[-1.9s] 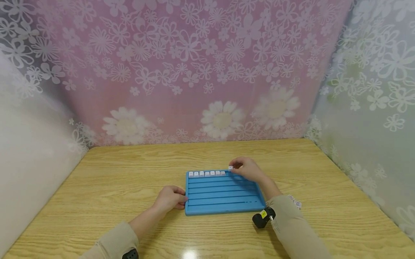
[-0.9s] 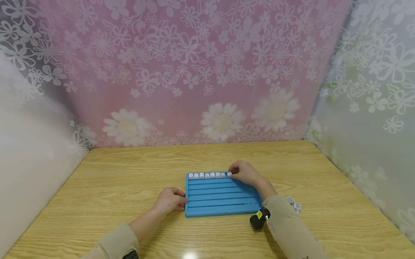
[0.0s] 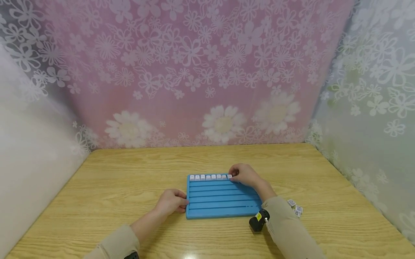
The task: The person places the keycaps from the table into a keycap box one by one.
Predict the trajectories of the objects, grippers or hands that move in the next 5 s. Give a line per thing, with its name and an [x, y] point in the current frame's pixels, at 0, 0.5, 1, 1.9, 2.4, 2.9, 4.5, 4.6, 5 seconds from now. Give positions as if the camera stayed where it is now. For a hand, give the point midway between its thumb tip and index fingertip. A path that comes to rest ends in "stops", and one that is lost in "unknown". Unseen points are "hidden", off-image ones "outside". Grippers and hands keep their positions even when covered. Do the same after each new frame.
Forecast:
white keycap: [291, 203] [291, 203] [291, 203] [291, 203] [291, 203] [290, 202] [284, 190] [283, 189] [280, 186]
right hand: [234, 176] [233, 176] [240, 175] [271, 179] [290, 192] [289, 200] [285, 191] [284, 190] [280, 187]

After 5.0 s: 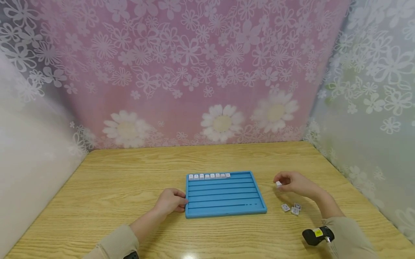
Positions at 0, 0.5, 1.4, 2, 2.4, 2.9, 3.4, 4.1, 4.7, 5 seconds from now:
white keycap: [278, 184] [273, 184] [263, 182] [257, 180] [253, 180] [249, 181] [246, 180] [243, 170] [234, 168] [235, 171]
right hand: [278, 185] [274, 184] [264, 182] [257, 181] [254, 181] [250, 181] [247, 181] [245, 170] [238, 169] [238, 171]

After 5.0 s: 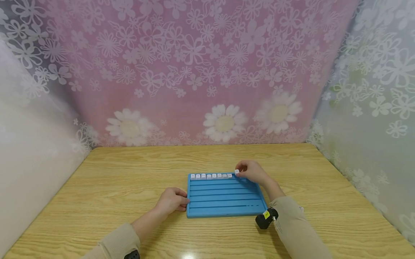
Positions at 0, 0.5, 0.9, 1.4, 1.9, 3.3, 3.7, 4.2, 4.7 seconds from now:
right hand: [240, 172] [241, 174] [240, 175] [240, 175] [239, 175] [273, 178] [292, 189] [301, 205] [302, 212]

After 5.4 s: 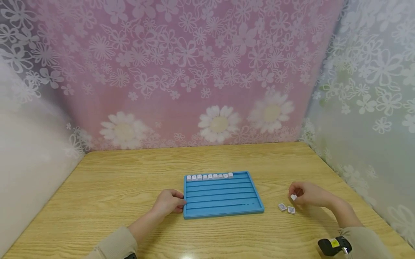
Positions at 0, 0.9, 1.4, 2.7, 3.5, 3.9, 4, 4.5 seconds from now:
white keycap: [294, 197] [280, 183] [272, 183] [254, 181] [250, 178] [247, 179] [247, 179] [245, 174]
right hand: [294, 198] [281, 184] [273, 183] [255, 180] [250, 179] [248, 178] stops

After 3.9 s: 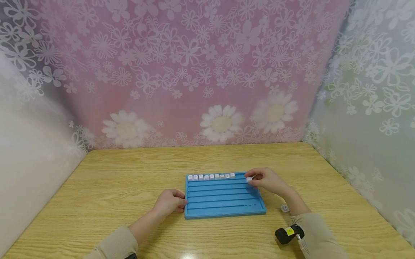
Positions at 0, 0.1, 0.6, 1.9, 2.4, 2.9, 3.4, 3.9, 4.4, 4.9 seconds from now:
white keycap: [249, 180] [249, 179] [247, 175] [241, 172] [241, 174] stops
right hand: [250, 179] [250, 178] [249, 176] [245, 173] [244, 175] [244, 175] [243, 176] [242, 175] [241, 175] [247, 174]

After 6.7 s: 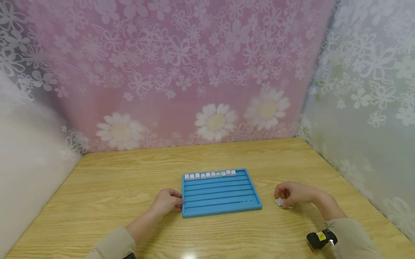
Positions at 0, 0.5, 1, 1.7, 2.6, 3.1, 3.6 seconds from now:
white keycap: [279, 202] [279, 202] [277, 193] [272, 190] [273, 187] stops
right hand: [283, 202] [282, 203] [282, 195] [275, 191] [276, 189] stops

